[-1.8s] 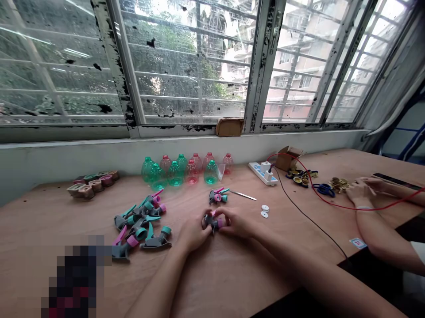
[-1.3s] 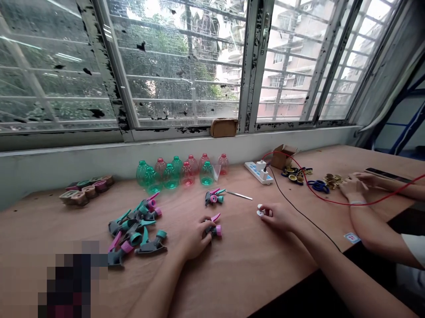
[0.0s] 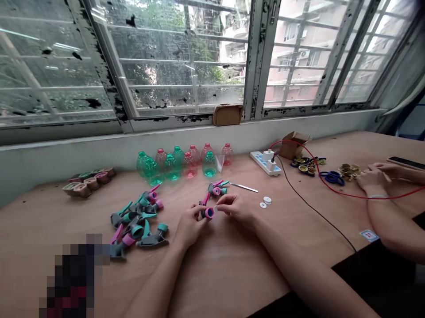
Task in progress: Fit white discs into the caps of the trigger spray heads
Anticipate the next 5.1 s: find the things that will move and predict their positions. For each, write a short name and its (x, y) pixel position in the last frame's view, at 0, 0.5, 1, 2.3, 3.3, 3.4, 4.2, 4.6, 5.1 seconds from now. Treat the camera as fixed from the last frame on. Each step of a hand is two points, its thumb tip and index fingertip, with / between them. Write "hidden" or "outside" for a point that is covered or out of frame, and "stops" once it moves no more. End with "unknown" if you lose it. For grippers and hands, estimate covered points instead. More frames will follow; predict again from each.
pink and grey trigger spray head: (206, 211) (207, 216) (205, 216) (199, 190) (202, 194) stops
pink and grey trigger spray head: (151, 196) (151, 196) (151, 196) (151, 196) (151, 193) (153, 191) (204, 216) stops
small white disc: (216, 208) (210, 217) hidden (201, 191) hidden hidden hidden hidden hidden
small white disc: (263, 205) (263, 205) (263, 205) (263, 205) (263, 205) (263, 205) (260, 203) (257, 207) (222, 218)
left hand: (211, 216)/(212, 211) (211, 220)/(214, 214) (209, 221)/(213, 219) (200, 195)/(203, 189) (150, 197)/(154, 190) (153, 194)/(157, 188) (209, 222)/(213, 213) stops
right hand: (215, 208)/(215, 208) (209, 216)/(211, 214) (210, 217)/(209, 215) (213, 210)/(213, 213) (214, 211)/(213, 214) (214, 210)/(213, 214) (263, 209)/(258, 204) (258, 211)/(259, 208) (223, 224)/(223, 218)

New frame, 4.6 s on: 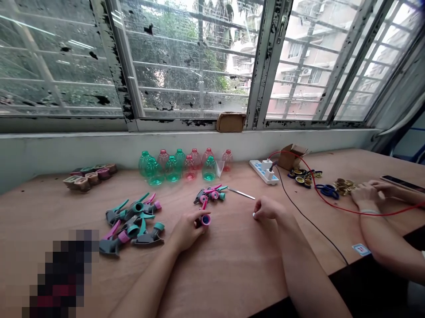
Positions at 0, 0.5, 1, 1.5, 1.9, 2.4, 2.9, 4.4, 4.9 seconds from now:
pink and grey trigger spray head: (203, 219) (203, 219) (203, 219) (204, 219) (204, 219) (204, 217) (182, 191) (193, 194) (193, 194)
pink and grey trigger spray head: (153, 208) (153, 208) (153, 208) (153, 208) (153, 208) (153, 208) (153, 208) (198, 214) (203, 217)
small white disc: (254, 215) (219, 222) (207, 220) hidden hidden hidden (184, 192) hidden hidden
small white disc: hidden hidden hidden hidden hidden hidden hidden (261, 207) (235, 210)
left hand: (205, 225)/(211, 214) (204, 226)/(213, 214) (204, 226)/(214, 215) (206, 226)/(215, 217) (206, 225)/(213, 216) (204, 224)/(211, 215) (186, 194)/(186, 188) (201, 218)/(205, 208) (205, 223)/(211, 215)
right hand: (255, 218)/(256, 215) (220, 228)/(220, 222) (206, 220)/(206, 218) (207, 222)/(206, 222) (207, 221)/(206, 221) (208, 217)/(206, 219) (210, 214)/(211, 219) (260, 210)/(260, 202) (234, 215)/(232, 212)

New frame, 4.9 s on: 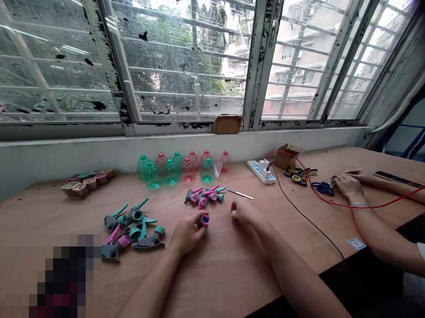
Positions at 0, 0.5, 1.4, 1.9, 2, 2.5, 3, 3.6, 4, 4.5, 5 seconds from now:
pink and grey trigger spray head: (203, 219) (203, 220) (202, 219) (202, 220) (202, 220) (203, 221) (203, 219) (183, 201) (183, 195) stops
teal and grey trigger spray head: (151, 240) (151, 240) (151, 240) (151, 240) (151, 240) (151, 240) (151, 240) (151, 240) (151, 240) (151, 240) (174, 237)
small white disc: (234, 211) (231, 212) (206, 219) (206, 221) (206, 221) (205, 221) (196, 212) (185, 201) (185, 196) hidden hidden
left hand: (205, 224)/(210, 216) (205, 225)/(209, 215) (207, 226)/(210, 212) (204, 227)/(211, 212) (204, 227)/(212, 212) (205, 226)/(213, 215) (207, 225)/(211, 219) (189, 205)/(189, 196) (181, 199)/(187, 190) (163, 222)/(163, 218) (173, 238)/(180, 228)
right hand: (233, 215)/(231, 212) (229, 206)/(229, 202) (205, 227)/(207, 222) (210, 221)/(205, 220) (210, 221)/(205, 220) (208, 221)/(205, 221) (207, 221)/(206, 221) (211, 212)/(212, 217) (211, 214)/(213, 221) (214, 212)/(214, 216) (231, 201)/(230, 203)

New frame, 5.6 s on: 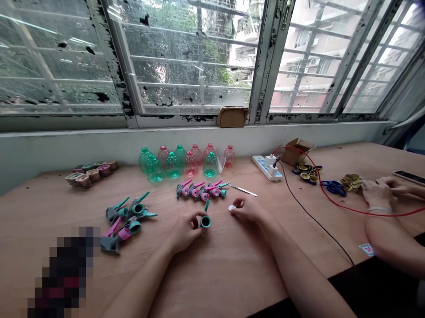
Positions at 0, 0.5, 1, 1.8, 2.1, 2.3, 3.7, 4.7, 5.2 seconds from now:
teal and grey trigger spray head: (203, 220) (202, 220) (203, 220) (202, 220) (203, 220) (202, 221) (170, 198) (176, 193) (172, 198)
teal and grey trigger spray head: (137, 208) (137, 208) (137, 208) (137, 208) (137, 208) (137, 208) (137, 208) (137, 208) (138, 199)
small white disc: (232, 208) (209, 218) (206, 221) hidden hidden hidden (174, 199) hidden hidden
left hand: (204, 229)/(207, 221) (206, 227)/(209, 216) (203, 228)/(208, 207) (205, 228)/(210, 212) (206, 227)/(210, 214) (206, 227)/(211, 215) (175, 202)/(175, 195) (175, 198)/(175, 189) (140, 195)/(147, 192)
right hand: (232, 210)/(233, 209) (209, 226)/(207, 217) (207, 229)/(204, 216) (209, 223)/(204, 222) (208, 222)/(204, 222) (208, 222)/(205, 223) (211, 216)/(210, 218) (212, 212)/(212, 217) (211, 212)/(211, 217)

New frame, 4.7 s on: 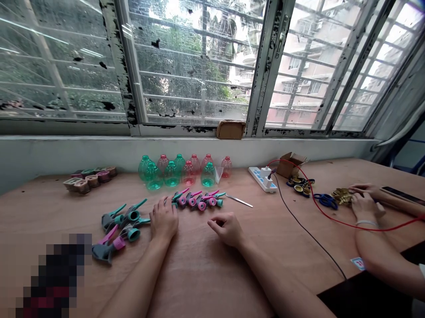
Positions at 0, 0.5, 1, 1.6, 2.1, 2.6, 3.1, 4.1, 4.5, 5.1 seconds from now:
teal and grey trigger spray head: (133, 215) (137, 206) (134, 212) (190, 223) (192, 226) stops
small white disc: hidden hidden (228, 218) (226, 219) (227, 216) (208, 226) (197, 229) hidden hidden hidden
left hand: (173, 206)/(174, 198) (139, 202)/(146, 199) (129, 214)/(137, 208) (191, 229)/(197, 219) (193, 234)/(199, 226) (195, 235)/(201, 225) (194, 236)/(202, 226) stops
right hand: (209, 222)/(209, 228) (208, 222)/(208, 227) (225, 210)/(224, 213) (228, 221)/(227, 220) (228, 217)/(227, 217) (210, 226)/(206, 214) (201, 233)/(197, 229) (200, 231)/(198, 230) stops

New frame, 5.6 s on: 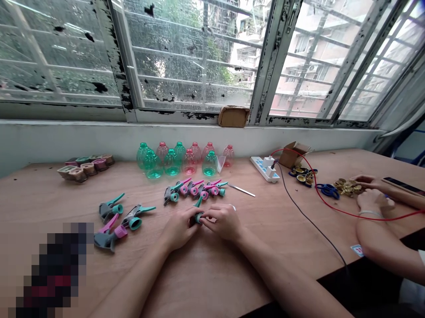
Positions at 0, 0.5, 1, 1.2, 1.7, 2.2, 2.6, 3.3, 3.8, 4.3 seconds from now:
teal and grey trigger spray head: (197, 216) (196, 215) (197, 216) (197, 216) (196, 216) (197, 217) (197, 215) (197, 216) (174, 196) (164, 190)
left hand: (198, 224)/(207, 214) (198, 224)/(206, 215) (199, 224)/(207, 216) (199, 224)/(207, 215) (198, 224)/(207, 214) (198, 222)/(208, 213) (199, 222)/(208, 213) (200, 222)/(206, 215) (178, 200)/(181, 187) (158, 189)/(166, 182)
right hand: (201, 219)/(203, 219) (202, 220)/(201, 218) (201, 219)/(201, 218) (202, 218)/(202, 218) (202, 218)/(202, 219) (202, 218)/(202, 219) (203, 218)/(200, 217) (203, 218)/(200, 220) (210, 211)/(208, 211) (210, 213)/(209, 215)

